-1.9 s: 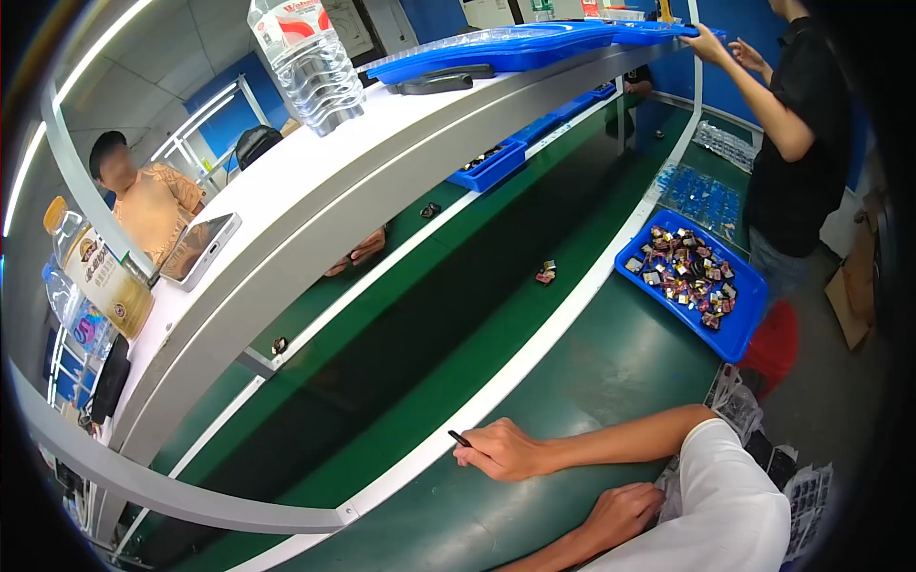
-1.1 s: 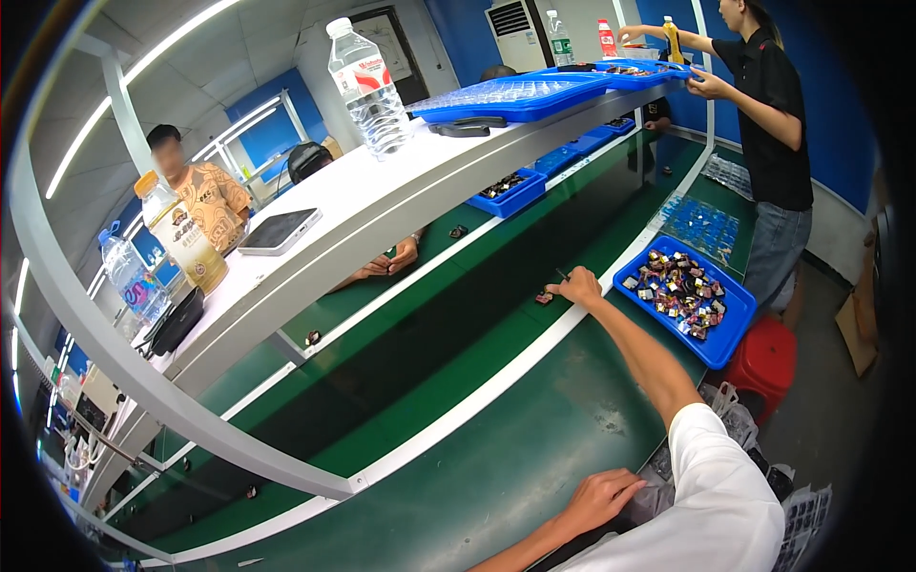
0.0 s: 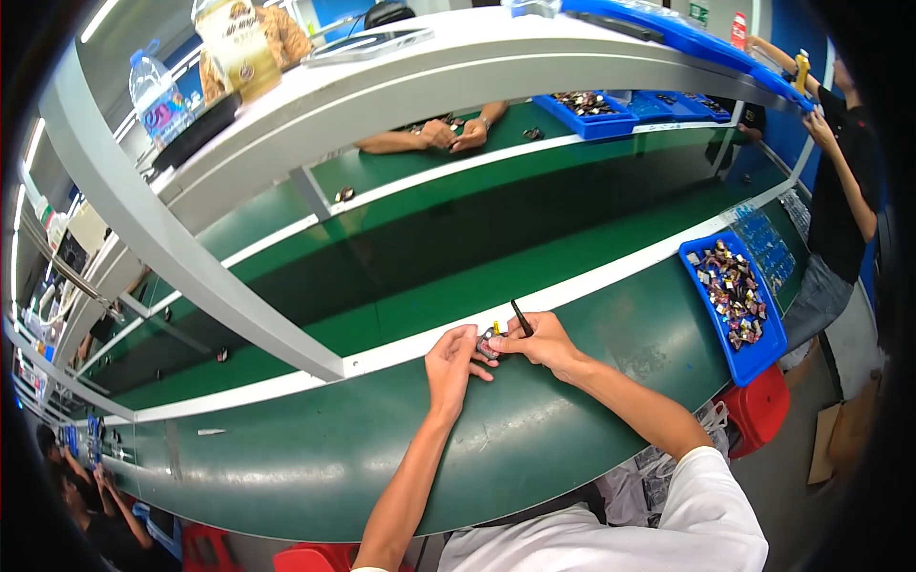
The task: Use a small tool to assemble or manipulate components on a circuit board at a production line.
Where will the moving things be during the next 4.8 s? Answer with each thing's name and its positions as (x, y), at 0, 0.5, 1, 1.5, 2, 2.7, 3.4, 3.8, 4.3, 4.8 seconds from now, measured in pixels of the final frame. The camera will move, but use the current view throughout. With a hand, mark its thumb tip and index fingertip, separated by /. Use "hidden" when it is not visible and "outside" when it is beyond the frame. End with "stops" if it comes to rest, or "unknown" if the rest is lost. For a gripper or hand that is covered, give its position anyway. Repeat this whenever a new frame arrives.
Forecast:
black tweezers: (522, 320) (529, 325) (561, 327) (536, 321) (536, 329) (533, 335) (532, 332) (531, 334) (527, 338) (529, 330)
left hand: (469, 327)/(474, 328) (490, 345)/(492, 339) (482, 343)/(487, 337) (483, 343)/(485, 337) (482, 343)/(483, 339) (484, 351)/(483, 347) (478, 344)/(478, 339) stops
right hand: (492, 342)/(506, 338) (502, 335)/(508, 339) (557, 285)/(544, 331) (527, 328)/(521, 322) (521, 338)/(525, 330) (515, 349)/(521, 343) (516, 339)/(522, 335) (516, 343)/(522, 337) (515, 345)/(520, 341) (517, 334)/(525, 328)

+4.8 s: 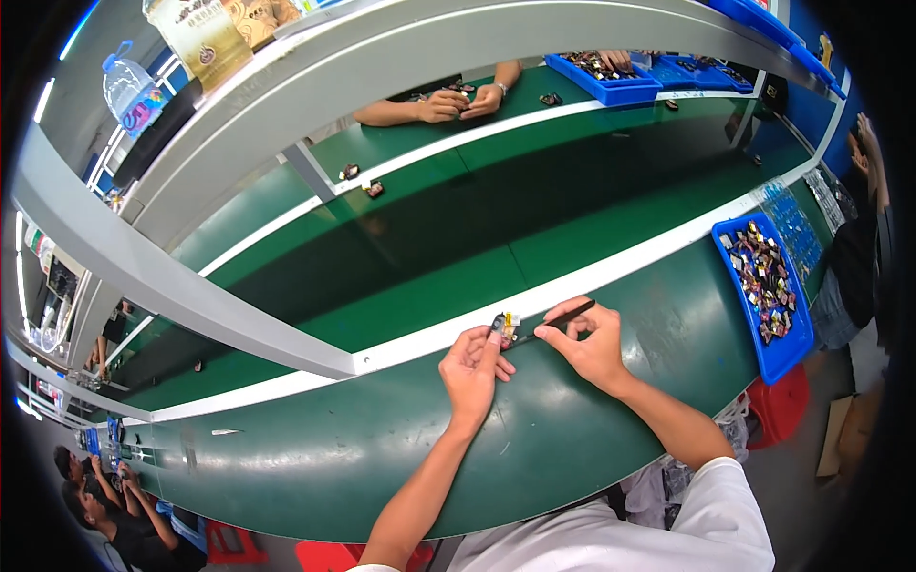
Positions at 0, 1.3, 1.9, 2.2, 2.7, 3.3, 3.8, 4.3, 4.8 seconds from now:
small circuit board assembly with battery: (504, 329) (521, 334) (523, 334) (523, 335) (522, 340) (523, 346) (524, 349) (526, 355) (525, 357)
left hand: (496, 335)/(495, 330) (510, 343)/(508, 333) (511, 342)/(508, 333) (511, 343)/(509, 335) (505, 340)/(511, 330) (505, 341)/(515, 333) (507, 344)/(516, 335) (512, 348)/(521, 338) (512, 348)/(521, 340)
right hand: (543, 327)/(551, 320) (544, 333)/(551, 327) (544, 332)/(550, 325) (543, 332)/(550, 326) (539, 339)/(549, 330) (539, 345)/(546, 338) stops

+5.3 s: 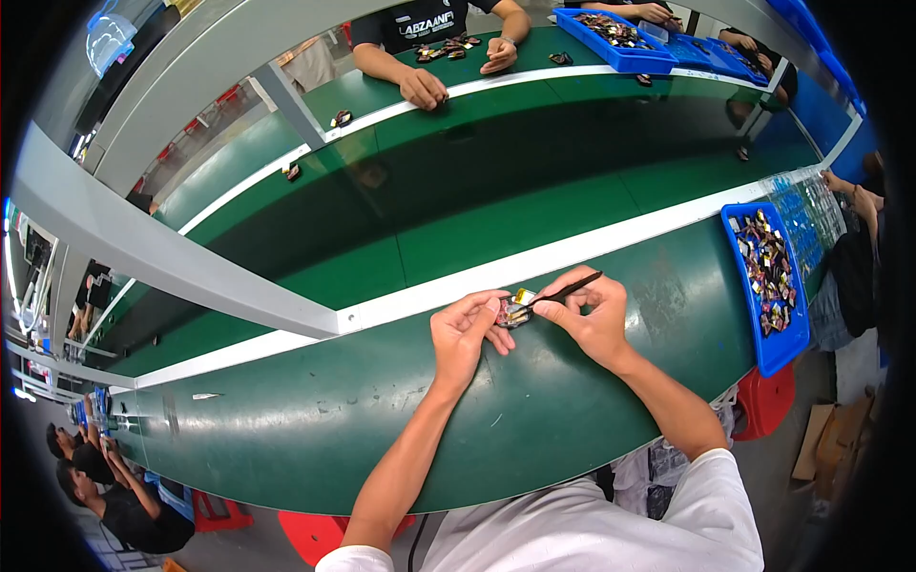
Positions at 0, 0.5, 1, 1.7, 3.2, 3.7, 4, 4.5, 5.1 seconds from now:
black tweezers: (560, 293) (561, 314) (559, 310) (562, 294) (556, 310) (555, 314) (554, 319) (552, 332) (542, 320)
small circuit board assembly with battery: (514, 309) (504, 303) (502, 301) (507, 310) (493, 309) (489, 310) (494, 310) (499, 307) (512, 316)
right hand: (538, 304)/(550, 294) (535, 316)/(545, 313) (536, 312)/(543, 306) (539, 305)/(548, 297) (533, 317)/(542, 314) (531, 320)/(538, 315) (528, 327)/(537, 320) (529, 329)/(532, 327) (522, 322)/(530, 320)

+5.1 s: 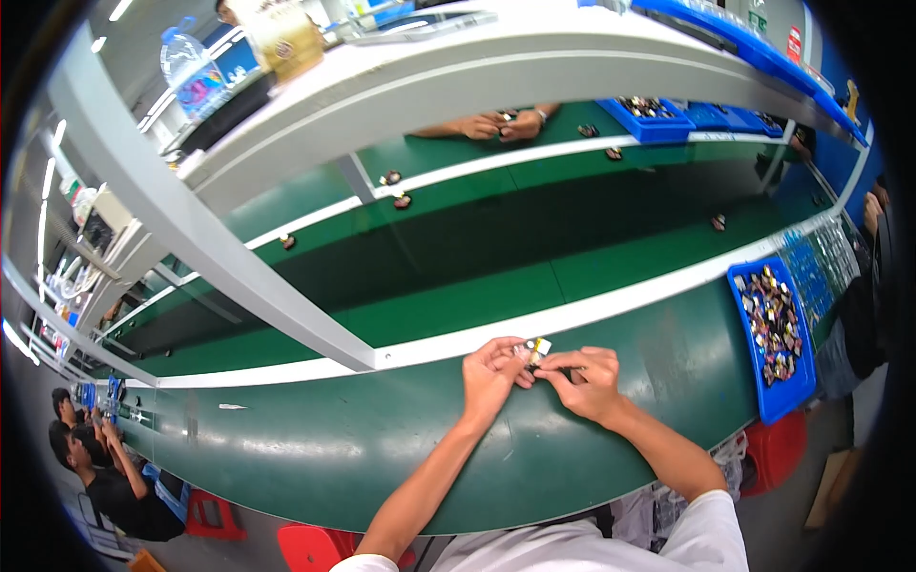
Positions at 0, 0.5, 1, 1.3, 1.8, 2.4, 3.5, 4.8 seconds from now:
black tweezers: (561, 369) (559, 370) (572, 334) (574, 328) (580, 333) (581, 338) (566, 339) (561, 345)
small circuit board assembly with battery: (534, 353) (535, 370) (514, 330) (483, 289) (404, 287) stops
left hand: (527, 352)/(526, 342) (529, 353)/(527, 346) (498, 319)/(496, 313) (471, 283)/(460, 278) (546, 352)/(546, 343) (546, 352)/(546, 347) (545, 354)/(544, 349) (544, 362)/(542, 354)
right hand: (543, 371)/(550, 368) (546, 371)/(552, 370) (558, 342)/(570, 341) (562, 333)/(590, 351) (560, 341)/(570, 338) (560, 344)/(569, 339) (551, 349)/(560, 343) (552, 354)/(559, 347)

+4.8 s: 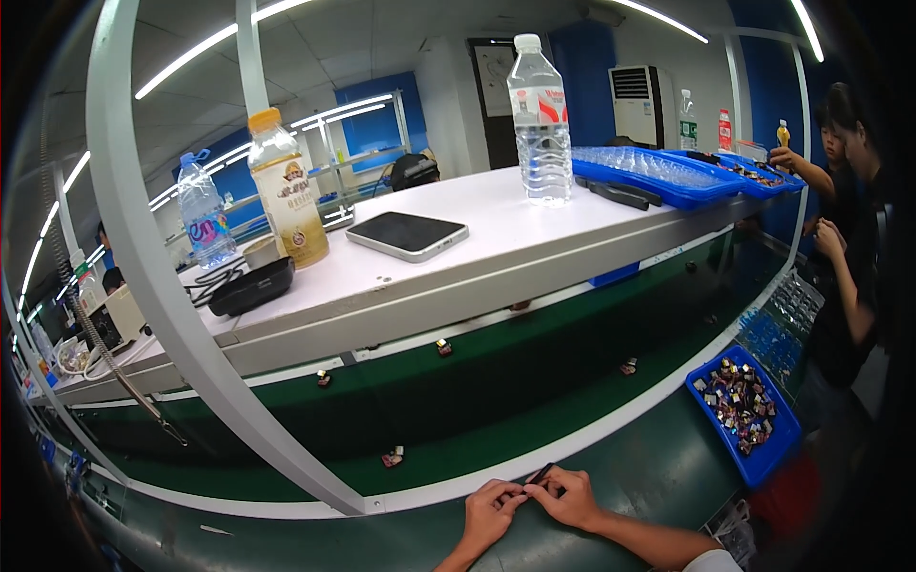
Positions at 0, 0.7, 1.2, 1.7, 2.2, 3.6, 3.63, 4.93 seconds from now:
black tweezers: (537, 478) (544, 481) (556, 482) stops
right hand: (529, 486)/(535, 480) (530, 491)/(537, 486) (539, 492)/(550, 490) (538, 489)/(546, 490) (539, 489)/(544, 491) (542, 488)/(545, 486) (542, 488)/(545, 486) (541, 487)/(548, 479)

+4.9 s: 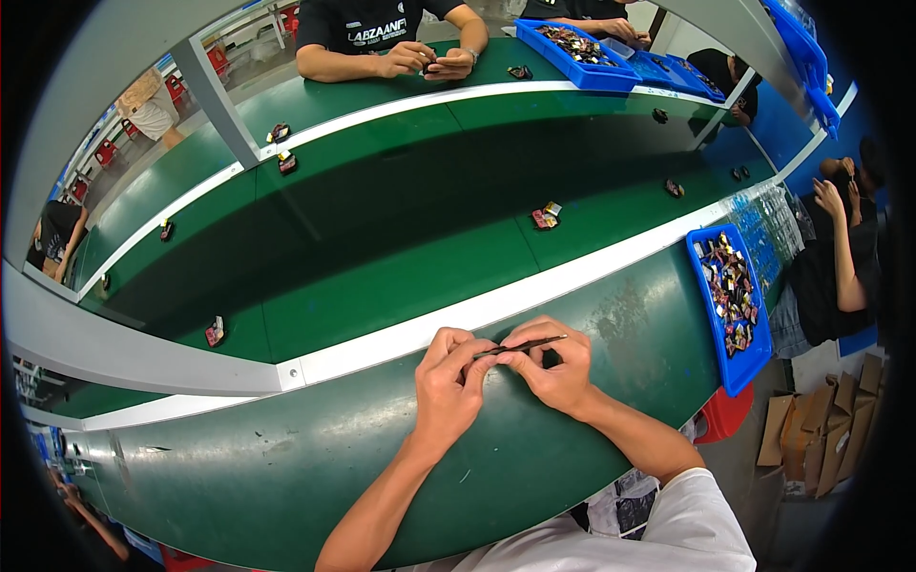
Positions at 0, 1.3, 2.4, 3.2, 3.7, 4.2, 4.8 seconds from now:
black tweezers: (521, 346) (523, 354) (527, 311) (521, 312) (540, 309) (534, 321) (535, 316)
small circuit board assembly with battery: (545, 216) (545, 216) (545, 216) (467, 268) (470, 320) (484, 325) (494, 328)
left hand: (492, 355)/(490, 345) (485, 357)/(486, 344) (449, 239)/(448, 238) (444, 260)/(436, 262) (454, 314)/(455, 305) (471, 320)/(473, 316) (482, 323)/(483, 318)
right hand: (501, 353)/(513, 343) (501, 357)/(507, 349) (501, 320)/(510, 310) (498, 323)/(507, 315) (517, 321)/(527, 311) (511, 329)/(523, 321) (514, 330)/(520, 319)

